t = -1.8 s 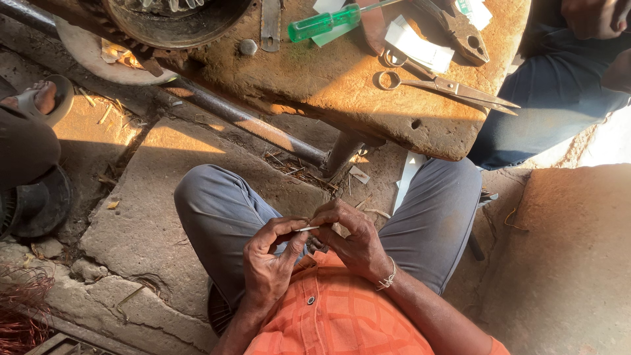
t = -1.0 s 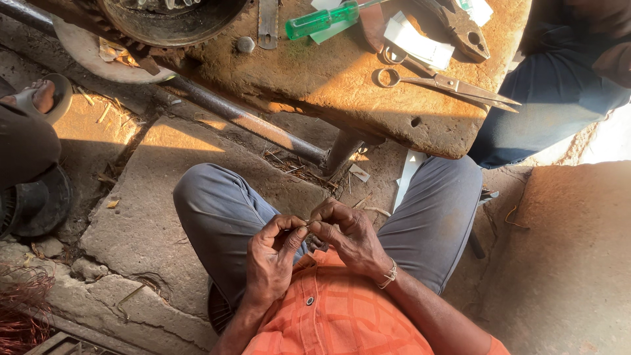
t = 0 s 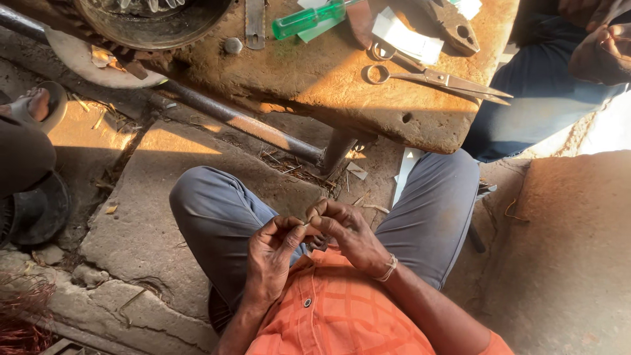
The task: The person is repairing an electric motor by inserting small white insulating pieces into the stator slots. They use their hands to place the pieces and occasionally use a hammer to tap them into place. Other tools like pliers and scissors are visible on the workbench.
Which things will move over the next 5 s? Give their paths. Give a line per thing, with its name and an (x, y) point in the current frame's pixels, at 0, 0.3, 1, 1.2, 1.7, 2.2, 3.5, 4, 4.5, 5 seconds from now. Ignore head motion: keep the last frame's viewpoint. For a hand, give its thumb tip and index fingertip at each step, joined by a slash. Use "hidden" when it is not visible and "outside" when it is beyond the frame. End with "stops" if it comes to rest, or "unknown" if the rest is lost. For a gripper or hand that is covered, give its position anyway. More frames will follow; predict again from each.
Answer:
small white insulating paper piece: (307, 225) (306, 238) (308, 229) (303, 234) (311, 207) (300, 229) (300, 227) (300, 233) (306, 226) (310, 240)
left hand: (302, 229)/(303, 226) (299, 231)/(303, 231) (295, 223)/(297, 224) (294, 222)/(297, 225) (286, 218)/(282, 211) (294, 222)/(295, 219) (294, 228)/(294, 219) (294, 228)/(297, 226) stops
right hand: (314, 219)/(312, 225) (311, 217)/(309, 225) (309, 212)/(307, 219) (307, 212)/(305, 219) (321, 205)/(313, 196) (304, 224)/(304, 214) (304, 227)/(301, 223) (305, 226)/(304, 223) (314, 219)/(312, 224) (312, 223)/(310, 227)

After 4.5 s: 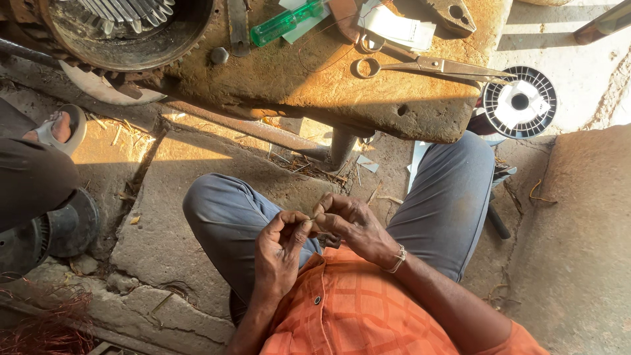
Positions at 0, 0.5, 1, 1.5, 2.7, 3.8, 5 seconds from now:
small white insulating paper piece: (314, 225) (320, 239) (320, 236) (315, 220) (366, 100) (390, 78) (390, 75)
metal scissors: (431, 66) (431, 66) (431, 66) (431, 66) (515, 87) (477, 80) (478, 74)
left hand: (308, 224)/(311, 222) (308, 228)/(309, 226) (307, 231)/(307, 228) (308, 221)/(306, 216) (367, 124)/(365, 103) (395, 128)/(412, 91) (389, 124)/(406, 88)
right hand: (322, 217)/(320, 222) (320, 222)/(319, 225) (320, 220)/(317, 225) (335, 201)/(333, 199) (509, 99)/(506, 75) (426, 85)/(446, 64) (425, 75)/(443, 65)

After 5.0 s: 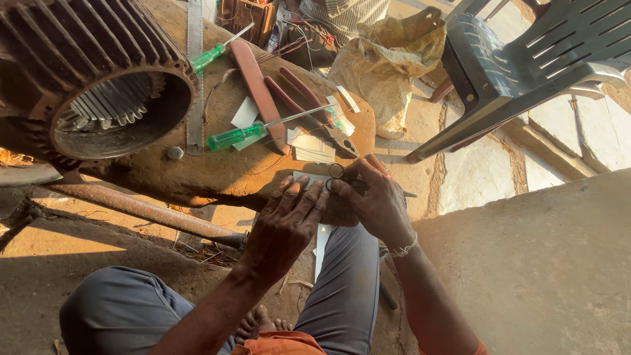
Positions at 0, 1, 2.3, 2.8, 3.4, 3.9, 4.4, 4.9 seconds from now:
small white insulating paper piece: (311, 181) (321, 180) (313, 188) (307, 181) (306, 181) (310, 183) (287, 215) (260, 252)
metal scissors: (365, 184) (365, 167) (360, 177) (352, 183) (352, 177) (351, 178) (344, 173) (343, 183)
left hand: (310, 216)/(323, 191) (347, 227)/(322, 180) (302, 203)/(306, 188) (319, 221)/(319, 191) (304, 216)/(317, 190) (309, 214)/(316, 187) (307, 215)/(315, 193) (260, 248)/(267, 243)
right hand: (335, 184)/(345, 178) (345, 167)/(356, 161) (337, 177)/(345, 171) (330, 187)/(340, 177) (328, 174)/(340, 169) (329, 178)/(339, 172) (327, 177)/(334, 155) (286, 250)/(280, 239)

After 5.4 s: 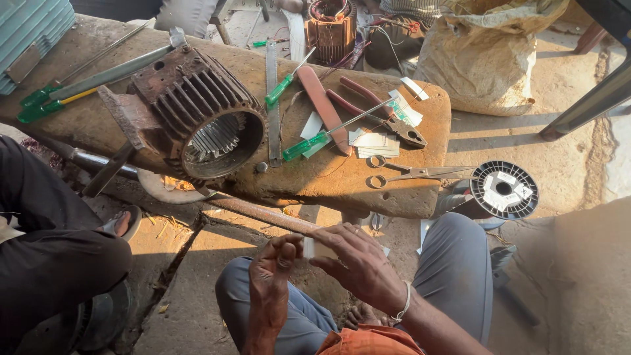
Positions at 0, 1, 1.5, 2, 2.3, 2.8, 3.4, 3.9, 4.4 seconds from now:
small white insulating paper piece: (315, 248) (251, 191) (239, 164) (240, 160) (240, 158) (241, 154) hidden hidden hidden
left hand: (298, 251)/(307, 243) (195, 194)/(189, 187) (232, 120)/(207, 66) (237, 106)/(199, 63) (238, 104)/(197, 60) (238, 103)/(198, 61) (236, 104)/(197, 60) (235, 108)/(198, 61) (226, 121)/(204, 68)
right hand: (314, 267)/(312, 237) (240, 204)/(247, 178) (235, 170)/(244, 158) (231, 151)/(240, 149) (222, 147)/(231, 145) (227, 162)/(241, 143) (230, 154)/(239, 150) (230, 153)/(237, 144) (229, 159)/(235, 154)

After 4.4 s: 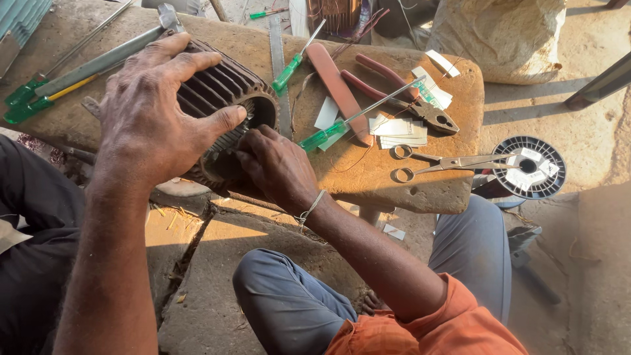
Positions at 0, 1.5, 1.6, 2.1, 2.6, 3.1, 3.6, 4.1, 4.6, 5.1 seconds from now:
rusty finned motor stator housing: (202, 110) (194, 127) (197, 127) (201, 132) (206, 131) (212, 120) (210, 114) (209, 105) (208, 109) (208, 103)
left hand: (239, 118)/(209, 57) (181, 93)/(180, 73) (187, 97)/(190, 74) (186, 107)/(193, 93) (182, 107)/(189, 101) (191, 93)/(197, 93) (178, 53)/(182, 61) (213, 46)/(181, 30) (213, 57)/(182, 34) (213, 64)/(187, 33)
right hand: (242, 156)/(248, 150) (224, 180)/(230, 161) (223, 179)/(227, 158) (222, 181)/(225, 160) (223, 180)/(227, 160) (239, 172)/(236, 154) (243, 167)/(243, 153) (242, 142)/(247, 141) (237, 150)/(246, 148) (240, 156)/(248, 155)

